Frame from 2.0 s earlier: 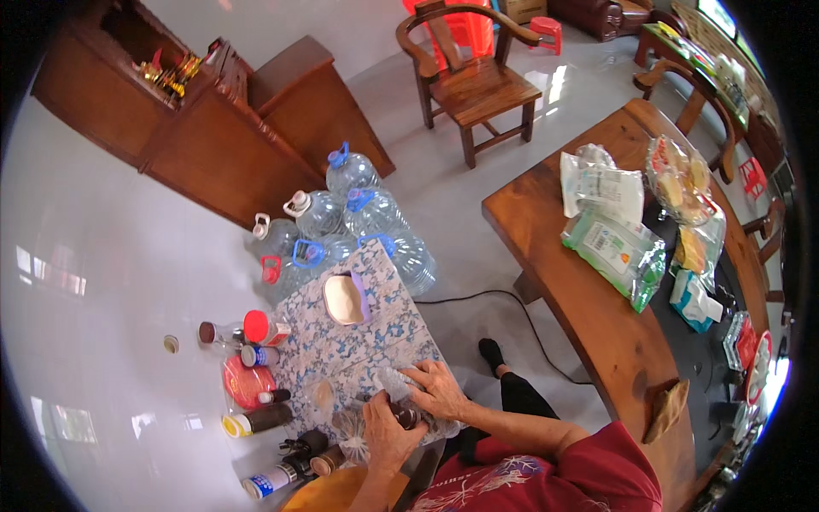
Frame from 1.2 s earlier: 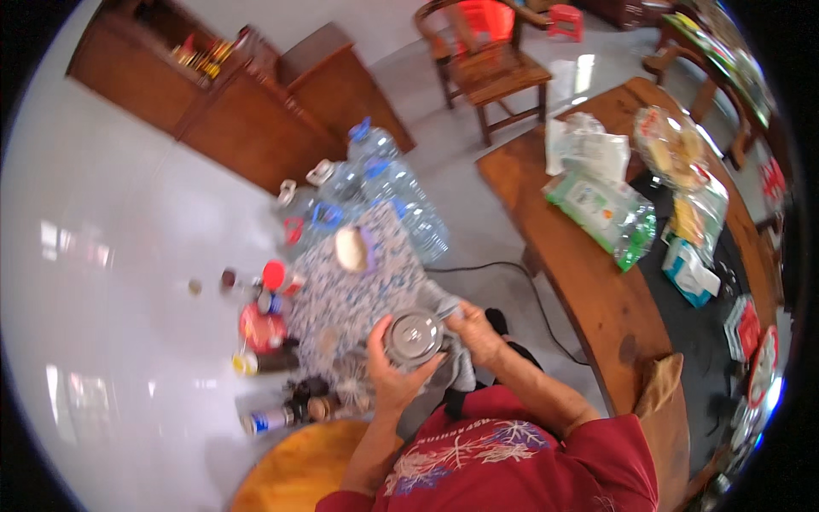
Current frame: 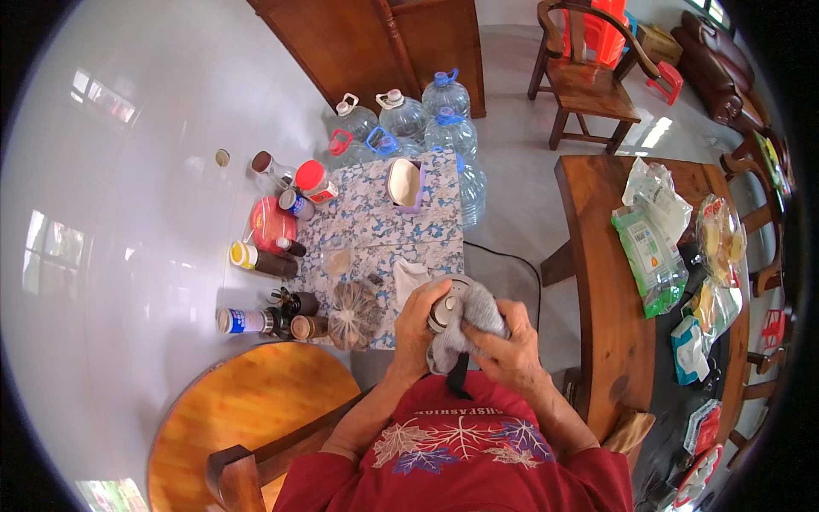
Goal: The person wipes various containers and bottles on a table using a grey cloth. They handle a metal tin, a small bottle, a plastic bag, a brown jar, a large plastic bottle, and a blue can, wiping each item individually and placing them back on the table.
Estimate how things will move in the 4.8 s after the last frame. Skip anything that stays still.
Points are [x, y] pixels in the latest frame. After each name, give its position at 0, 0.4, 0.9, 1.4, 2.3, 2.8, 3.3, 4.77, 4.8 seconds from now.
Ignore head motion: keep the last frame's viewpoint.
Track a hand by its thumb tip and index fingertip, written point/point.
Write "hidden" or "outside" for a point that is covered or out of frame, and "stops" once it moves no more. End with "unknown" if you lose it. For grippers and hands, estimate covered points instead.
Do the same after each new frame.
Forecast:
glass teapot with metal lid: [449, 307] [448, 305] [437, 294] [447, 315] [447, 262] [437, 268] [420, 303] [450, 329] [450, 329]
grey cloth: [468, 323] [466, 305] [479, 290] [477, 304] [496, 284] [483, 291] [471, 279] [460, 293] [461, 294]
left hand: [459, 321]/[446, 285] [466, 329]/[456, 293] [461, 314]/[427, 272] [466, 348]/[438, 289] [469, 292]/[406, 237] [426, 274]/[429, 248] [423, 320]/[419, 257] [456, 345]/[443, 289] [455, 346]/[443, 290]
right hand: [474, 349]/[468, 328] [476, 328]/[468, 301] [471, 302]/[470, 279] [475, 277]/[452, 273] [497, 275]/[488, 236] [480, 301]/[484, 259] [471, 301]/[464, 264] [459, 298]/[449, 276] [458, 301]/[448, 279]

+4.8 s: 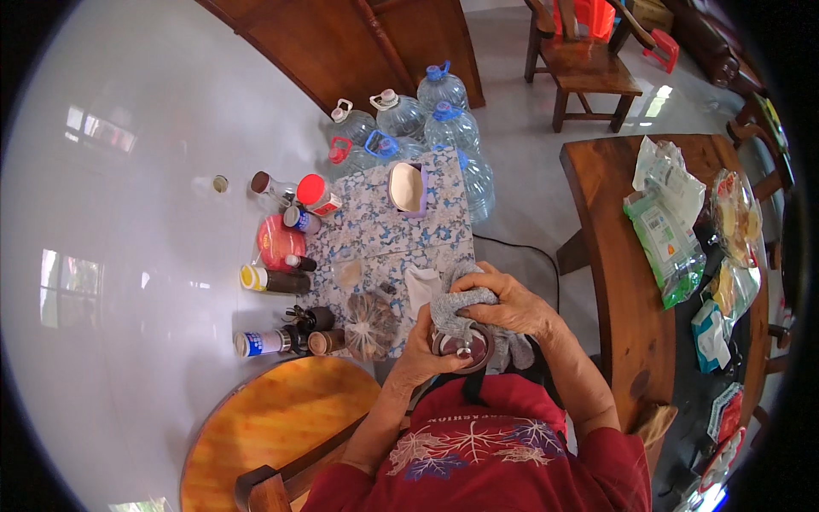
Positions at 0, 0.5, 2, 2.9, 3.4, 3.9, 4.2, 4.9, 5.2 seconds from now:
glass teapot with metal lid: [461, 343] [453, 337] [454, 305] [456, 334] [438, 303] [449, 298] [439, 305] [433, 289] [436, 293]
grey cloth: [468, 307] [482, 313] [477, 310] [475, 319] [466, 286] [492, 284] [451, 304] [454, 312] [480, 269]
left hand: [467, 360]/[451, 303] [455, 355]/[445, 303] [433, 313]/[419, 286] [443, 340]/[442, 332] [434, 312]/[431, 319] [441, 310]/[422, 330] [449, 325]/[432, 331] [416, 300]/[422, 312] [409, 305]/[425, 300]
right hand: [466, 315]/[454, 293] [472, 277]/[462, 267] [475, 298]/[472, 273] [463, 312]/[448, 304] [470, 312]/[454, 286] [493, 310]/[480, 293] [466, 326]/[447, 318] [463, 336]/[446, 318] [479, 278]/[477, 258]

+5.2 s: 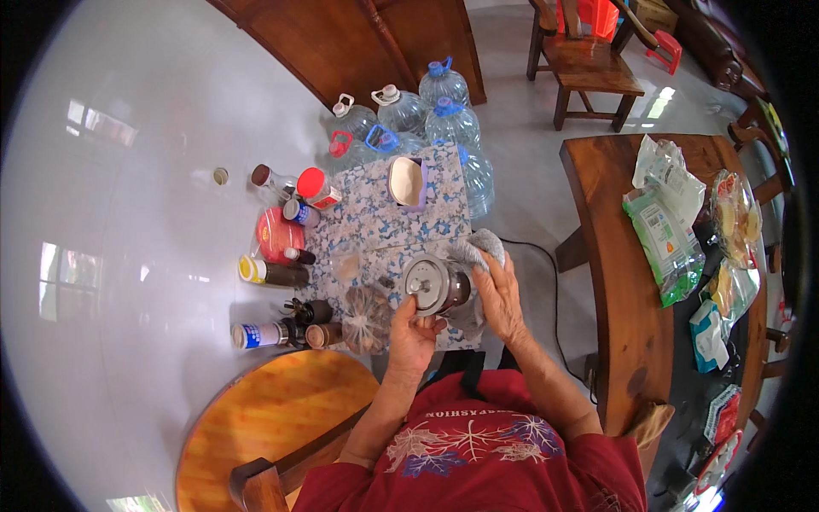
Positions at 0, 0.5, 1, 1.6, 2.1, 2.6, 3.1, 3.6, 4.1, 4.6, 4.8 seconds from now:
glass teapot with metal lid: [434, 285] [419, 263] [431, 283] [440, 309] [383, 268] [310, 230] [315, 221] stops
grey cloth: [479, 262] [450, 320] [480, 270] [497, 327] [449, 321] [451, 302] [452, 291] [454, 297] [453, 300] [478, 306] [480, 299]
left hand: [407, 297]/[423, 292] [377, 285]/[398, 280] [411, 302]/[426, 289] [424, 324]/[440, 303] [387, 285]/[395, 295] [308, 245]/[315, 251] [318, 235]/[322, 239] [322, 230]/[329, 236] [318, 259]/[305, 277] [310, 258]/[301, 268] [303, 254]/[295, 263]
right hand: [478, 271]/[476, 251] [448, 313]/[456, 279] [475, 296]/[470, 269] [480, 292]/[463, 283] [448, 299]/[435, 305] [448, 294]/[439, 294] [453, 286]/[444, 291] [458, 292]/[462, 296] [459, 292]/[451, 295] [479, 296]/[469, 299] [478, 287]/[473, 287]

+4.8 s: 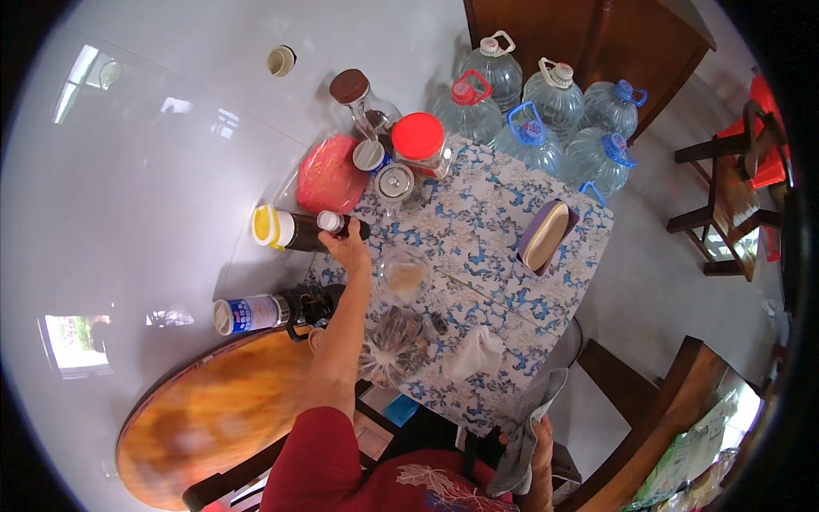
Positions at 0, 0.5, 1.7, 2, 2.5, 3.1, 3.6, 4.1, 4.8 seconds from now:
grey cloth: [526, 430] [558, 420] outside outside outside outside outside [518, 508] outside
small dark bottle with white cap: [342, 225] [479, 375] outside outside outside outside outside outside outside
left hand: [354, 219]/[337, 222] [470, 364]/[480, 329] outside outside/[553, 485] [515, 509]/[538, 484] outside/[538, 485] outside/[537, 486] [489, 503]/[525, 464] [513, 497]/[536, 482]
right hand: [535, 423]/[526, 403] [567, 415]/[572, 379] outside/[587, 489] outside outside outside outside [499, 510]/[513, 507] outside

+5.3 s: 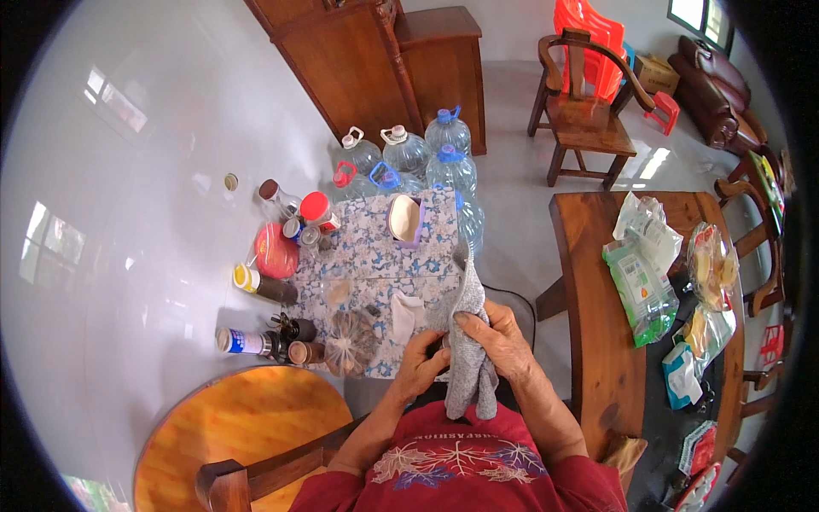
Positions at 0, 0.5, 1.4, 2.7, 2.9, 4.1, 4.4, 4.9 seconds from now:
grey cloth: [467, 340] [472, 337] [463, 329] [449, 304] [470, 326] [414, 328] [449, 319] [441, 316]
small dark bottle with white cap: [439, 348] [441, 348] [434, 316] [413, 300] [420, 309] [403, 289] [410, 301] [413, 302]
left hand: [450, 348]/[455, 333] [453, 355]/[457, 334] [416, 321]/[418, 291] [395, 302]/[400, 280] [399, 302]/[415, 287] [394, 299]/[410, 287] [388, 297]/[404, 283] [411, 301]/[410, 285]
right hand: [462, 317]/[454, 314] [470, 320]/[458, 310] [442, 350]/[443, 335] [438, 322]/[439, 307] [467, 325]/[465, 311] [434, 343]/[417, 325] [472, 323]/[460, 304] [437, 306]/[437, 281]

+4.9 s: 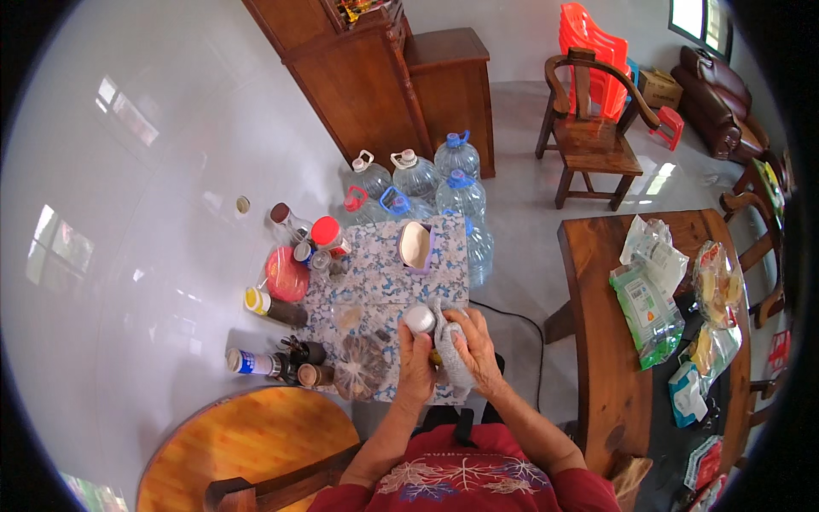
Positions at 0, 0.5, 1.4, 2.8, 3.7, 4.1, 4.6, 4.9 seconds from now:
grey cloth: [452, 346] [449, 368] [468, 364] [461, 347] [462, 364] [455, 391] [451, 376] [452, 376]
small dark bottle with white cap: [425, 332] [415, 319] [418, 330] [446, 348] [443, 344] [399, 336] [320, 308] [314, 299]
left hand: [422, 331]/[422, 315] [387, 318]/[404, 297] [412, 326]/[413, 300] [458, 354]/[451, 324] [450, 350]/[440, 327] [400, 333]/[394, 319] [331, 306]/[314, 301] [325, 296]/[308, 294]
right hand: [448, 336]/[449, 312] [461, 360]/[458, 354] [473, 357]/[471, 339] [476, 344]/[468, 324] [471, 344]/[463, 337] [459, 378]/[453, 369] [450, 358]/[447, 351] [451, 360]/[449, 354]

